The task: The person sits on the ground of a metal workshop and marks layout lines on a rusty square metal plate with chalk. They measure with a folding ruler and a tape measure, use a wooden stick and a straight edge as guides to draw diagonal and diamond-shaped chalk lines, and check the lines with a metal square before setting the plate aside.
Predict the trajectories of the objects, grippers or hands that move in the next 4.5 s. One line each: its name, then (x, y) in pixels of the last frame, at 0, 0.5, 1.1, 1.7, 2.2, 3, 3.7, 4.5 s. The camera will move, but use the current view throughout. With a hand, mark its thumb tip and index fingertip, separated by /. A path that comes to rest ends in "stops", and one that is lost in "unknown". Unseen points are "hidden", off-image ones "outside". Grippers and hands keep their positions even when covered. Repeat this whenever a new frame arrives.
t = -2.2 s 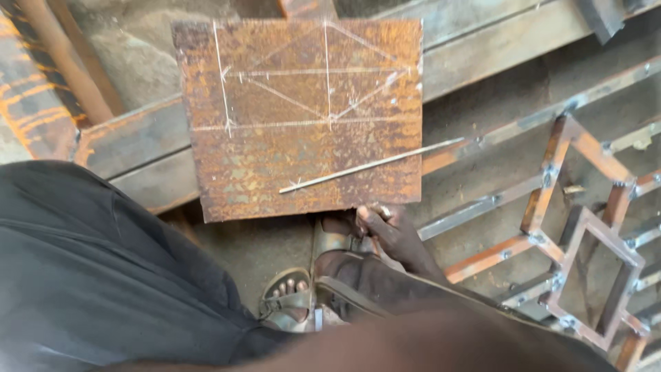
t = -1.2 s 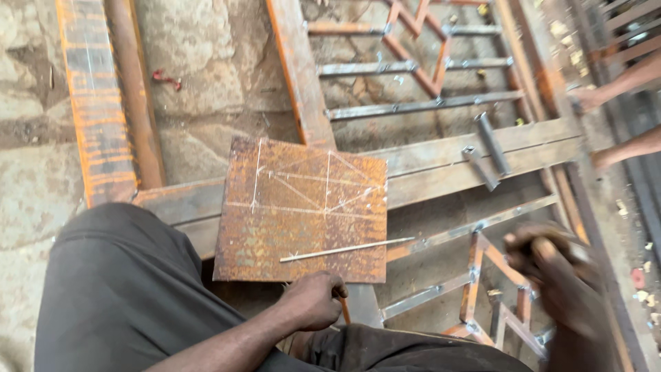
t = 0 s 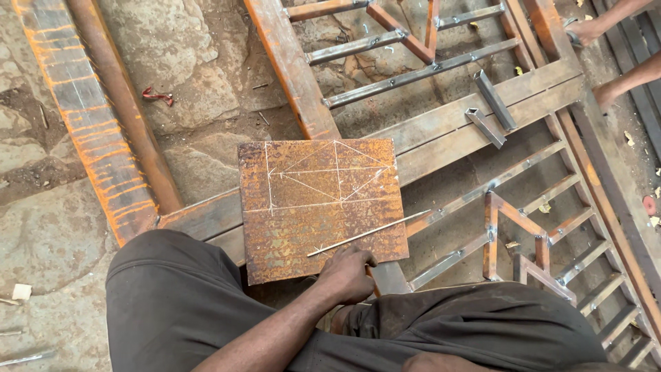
blue tape measure: hidden hidden (348, 263) (243, 167) (245, 169) (245, 171) (244, 174) (251, 174)
small white chalk stick: hidden hidden (368, 244) (420, 156) (412, 156) stops
left hand: (365, 284)/(372, 266) (370, 270)/(361, 270) (350, 257)/(340, 215) (252, 164)/(247, 161) (251, 165)/(246, 160) (254, 166)/(249, 161) (254, 172)/(247, 167) (258, 173)/(254, 170)
right hand: outside outside (344, 254)/(338, 251) (392, 158)/(390, 158) (383, 157)/(378, 152) stops

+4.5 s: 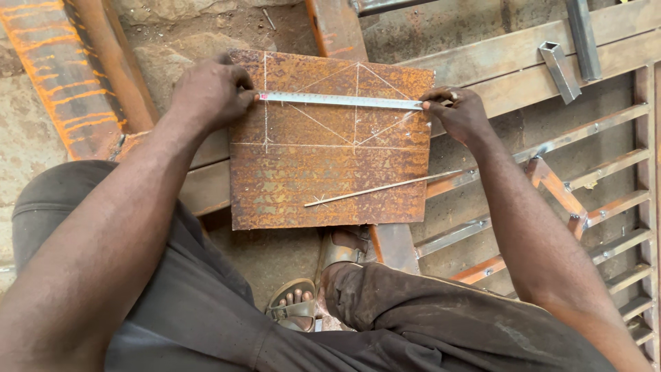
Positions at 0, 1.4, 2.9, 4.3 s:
blue tape measure: (246, 95) (358, 231) stops
small white chalk stick: (453, 96) hidden hidden (376, 224)
left hand: (254, 95)/(250, 89) (348, 206)/(337, 208) (348, 211)/(333, 210) (351, 212)/(335, 210)
right hand: (413, 98)/(412, 92) (351, 231)/(350, 203) (351, 233)/(350, 208) (354, 232)/(354, 211)

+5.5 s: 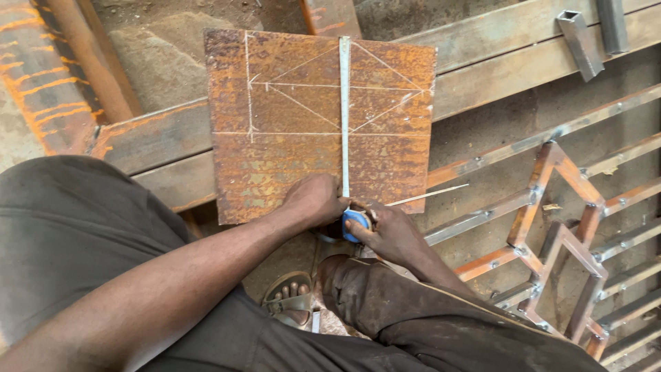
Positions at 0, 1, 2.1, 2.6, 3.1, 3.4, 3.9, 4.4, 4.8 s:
blue tape measure: (355, 225) (305, 189) hidden hidden hidden hidden hidden hidden hidden
short mitred square steel tube: (579, 45) (587, 22) (310, 58) (301, 64) (307, 56) (307, 56) (306, 57) (305, 64) (305, 67)
small white chalk stick: (373, 215) (622, 23) hidden hidden (390, 35) (410, 55) (380, 51) (405, 100) (418, 129)
left hand: (348, 203)/(334, 199) (310, 139)/(316, 143) (358, 202)/(353, 199) (362, 211)/(357, 203) (315, 170)/(324, 159) (246, 101)/(252, 83) (281, 104)/(268, 74) (266, 97)/(263, 73) (263, 98)/(259, 73)
right hand: (347, 227)/(349, 203) (607, 5)/outside (336, 74)/(313, 53) (324, 73)/(304, 56) (351, 55)/(352, 13) (379, 54)/(381, 42) (360, 50)/(361, 28) (387, 83)/(391, 74) (398, 113)/(401, 104)

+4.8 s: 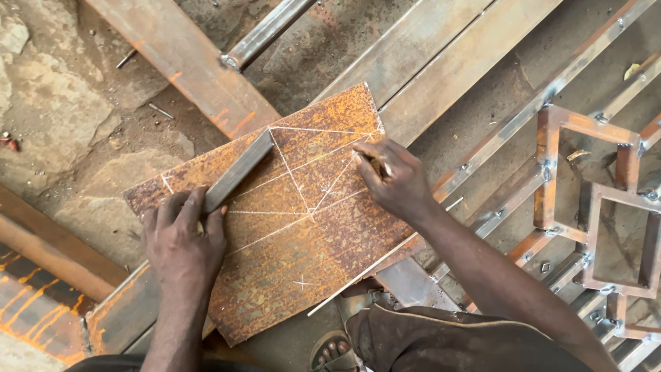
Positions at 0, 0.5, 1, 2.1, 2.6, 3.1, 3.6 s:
short mitred square steel tube: (238, 172) (237, 174) (237, 171) (232, 207) (241, 163) stops
small white chalk stick: (385, 167) (376, 164) (357, 166) (286, 193) (390, 239) (382, 235) (383, 235)
left hand: (217, 210)/(201, 190) (219, 217)/(199, 195) (219, 214)/(200, 192) (261, 252)/(208, 218) (236, 188)/(216, 166) (237, 191)/(221, 168) (237, 190)/(223, 167)
right hand: (357, 160)/(357, 148) (359, 168)/(356, 151) (352, 176)/(345, 155) (240, 229)/(229, 195) (357, 242)/(355, 215) stops

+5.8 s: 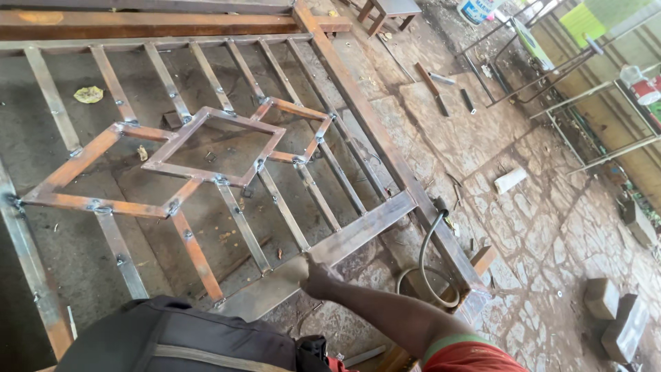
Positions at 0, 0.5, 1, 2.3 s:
right hand: (304, 275)/(314, 248) (429, 172)/(430, 165) (278, 198)/(289, 208) unknown

